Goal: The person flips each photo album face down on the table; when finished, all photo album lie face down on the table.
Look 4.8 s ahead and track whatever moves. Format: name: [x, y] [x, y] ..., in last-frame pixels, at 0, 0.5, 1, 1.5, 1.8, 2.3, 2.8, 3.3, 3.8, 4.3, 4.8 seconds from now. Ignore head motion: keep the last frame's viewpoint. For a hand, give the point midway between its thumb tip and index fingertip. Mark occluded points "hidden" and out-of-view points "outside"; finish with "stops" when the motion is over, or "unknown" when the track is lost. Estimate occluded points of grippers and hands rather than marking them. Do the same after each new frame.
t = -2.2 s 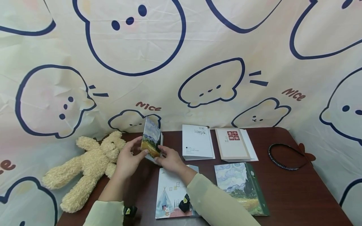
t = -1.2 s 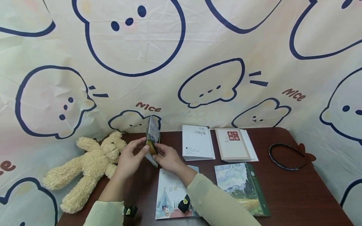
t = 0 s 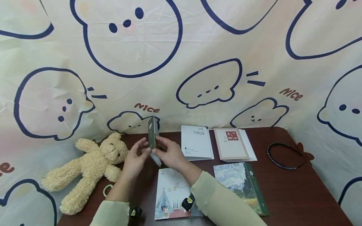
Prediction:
landscape painting photo album with green spine: [154, 139] [156, 138] [158, 138] [159, 138] [161, 139] [159, 141] [156, 143] [156, 145] stops
left hand: [145, 143] [150, 144] [154, 147] [155, 149] [156, 151] [153, 152] [150, 154] [151, 155] [150, 156] stops
right hand: [151, 142] [153, 141] [156, 140] [158, 141] [160, 141] [162, 144] [160, 147] [164, 149] [165, 153] [165, 154] [165, 156]

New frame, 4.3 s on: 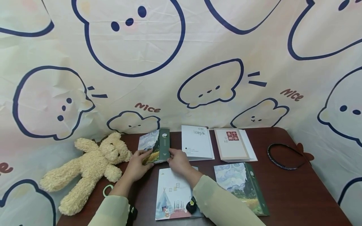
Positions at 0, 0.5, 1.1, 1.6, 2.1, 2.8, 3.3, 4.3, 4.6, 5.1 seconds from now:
left hand: [148, 157] [149, 158] [151, 158] [156, 156] [165, 154] [173, 152] [177, 152] [182, 152] [182, 152] [179, 152]
right hand: [165, 154] [166, 156] [165, 155] [168, 153] [173, 155] [187, 152] [195, 149] [201, 148] [200, 149] [198, 149]

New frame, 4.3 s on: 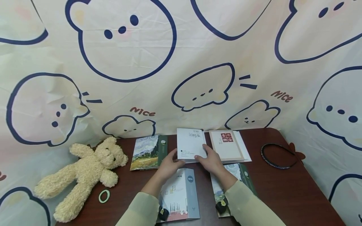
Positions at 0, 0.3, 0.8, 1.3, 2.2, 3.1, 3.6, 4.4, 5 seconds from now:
white photo album with black lettering: [192, 144] [190, 145] [188, 145] [185, 144] [180, 143] [175, 143] stops
left hand: [177, 154] [177, 154] [174, 154] [169, 154] [167, 150] [167, 147] stops
right hand: [196, 150] [195, 150] [193, 151] [191, 151] [185, 153] [179, 155] [175, 155] [174, 146] [177, 144]

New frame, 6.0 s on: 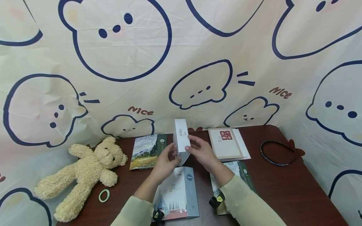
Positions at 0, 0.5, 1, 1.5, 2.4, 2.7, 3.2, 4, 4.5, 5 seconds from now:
left hand: [174, 150] [179, 156] [181, 157] [180, 158] [176, 157] [175, 157] [175, 158] [174, 157] [175, 157] [179, 155]
right hand: [183, 142] [188, 142] [191, 144] [193, 146] [194, 150] stops

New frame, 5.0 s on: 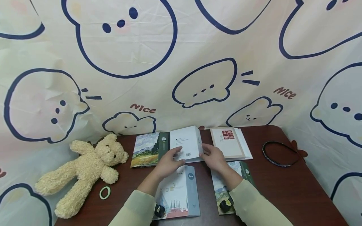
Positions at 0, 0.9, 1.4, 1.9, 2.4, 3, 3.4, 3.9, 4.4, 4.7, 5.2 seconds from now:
beige photo album with red characters: [230, 144] [230, 144] [228, 144] [227, 143] [227, 144] [227, 144] [227, 144] [225, 143] [224, 143] [223, 142] [220, 141]
left hand: [180, 154] [195, 152] [203, 151] [210, 152] [213, 151] [215, 151] [217, 153] [214, 152] [214, 152] [212, 152] [210, 149]
right hand: [198, 148] [214, 146] [224, 146] [232, 147] [238, 147] [238, 148] [237, 148] [235, 149] [234, 148] [232, 148] [227, 148]

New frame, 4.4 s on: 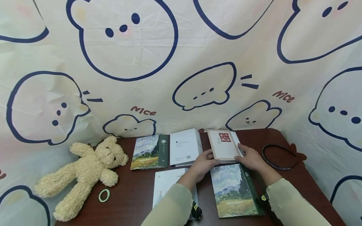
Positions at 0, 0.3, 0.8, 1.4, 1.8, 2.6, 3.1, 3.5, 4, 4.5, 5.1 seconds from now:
beige photo album with red characters: [223, 146] [222, 145] [220, 144] [217, 143] [214, 141] [206, 141] [203, 141] [204, 140] [208, 140] [210, 139] [214, 139]
left hand: [214, 154] [212, 154] [210, 152] [206, 148] [204, 146] [200, 144] [200, 143] [202, 143] [205, 144] [205, 142] [209, 144]
right hand: [234, 151] [232, 150] [226, 151] [220, 151] [217, 150] [208, 151] [205, 151] [205, 148] [208, 142] [210, 139] [216, 139]

